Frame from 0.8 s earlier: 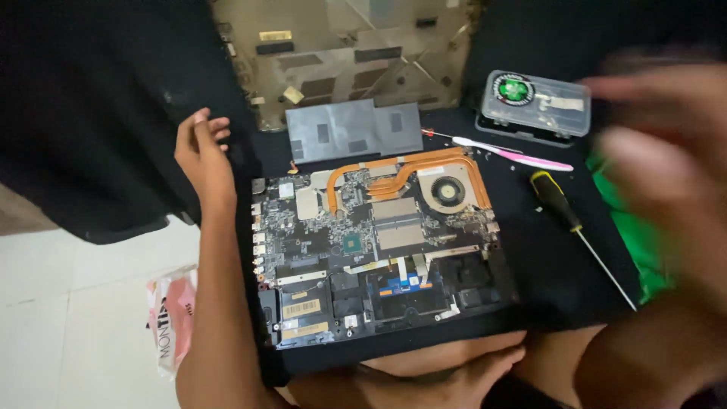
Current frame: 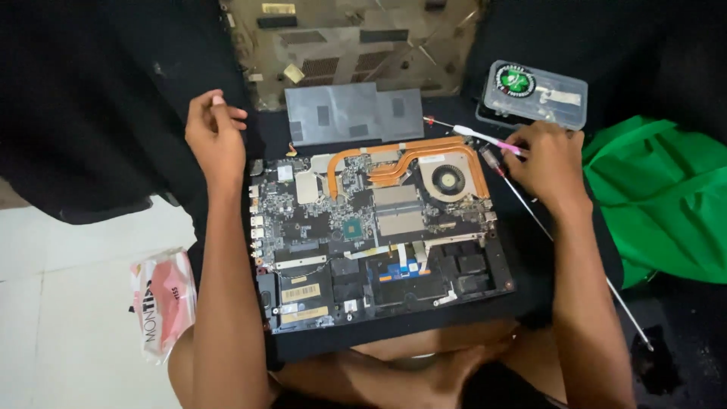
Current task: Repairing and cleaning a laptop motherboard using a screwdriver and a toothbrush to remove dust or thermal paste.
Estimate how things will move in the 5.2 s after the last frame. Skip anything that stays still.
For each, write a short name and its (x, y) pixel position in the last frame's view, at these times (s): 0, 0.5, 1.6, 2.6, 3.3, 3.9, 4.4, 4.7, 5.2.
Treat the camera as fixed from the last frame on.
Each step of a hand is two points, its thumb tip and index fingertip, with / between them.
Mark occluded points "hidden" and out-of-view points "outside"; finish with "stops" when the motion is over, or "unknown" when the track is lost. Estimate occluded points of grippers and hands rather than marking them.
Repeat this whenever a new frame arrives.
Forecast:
pink and white toothbrush: (503, 145) (464, 147) (347, 245) (440, 222) (429, 211) (421, 203) (316, 232) (319, 225) (330, 238)
left hand: (216, 102)/(225, 94) (223, 102)/(232, 96) (243, 106)/(245, 101) (245, 107)/(247, 102) (241, 107)/(246, 103) (237, 106)/(240, 99) stops
right hand: (506, 155)/(510, 150) (473, 160)/(465, 149) (360, 242)/(359, 243) (431, 239)/(413, 232) unknown

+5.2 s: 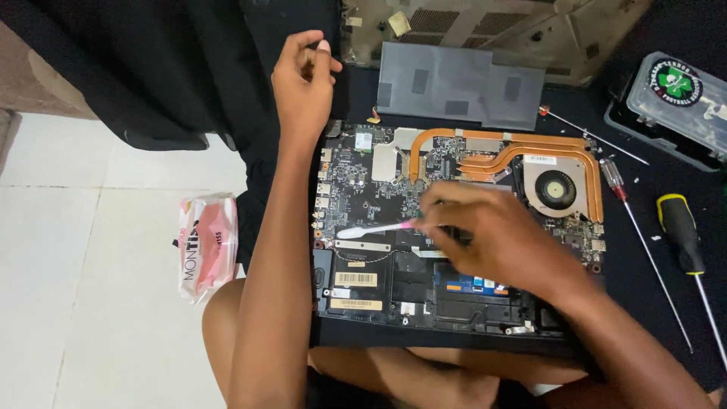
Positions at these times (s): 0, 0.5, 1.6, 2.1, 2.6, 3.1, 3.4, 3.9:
pink and white toothbrush: (403, 225) (437, 234) (500, 171) (501, 167) (498, 162) (531, 148) (569, 152) (564, 145)
right hand: (423, 238)/(409, 238) (452, 241)/(439, 240) (522, 196)/(508, 193) (514, 181)/(507, 185) (521, 169)/(509, 168) (552, 156)/(542, 155) (583, 157)/(571, 161) (588, 153)/(573, 147)

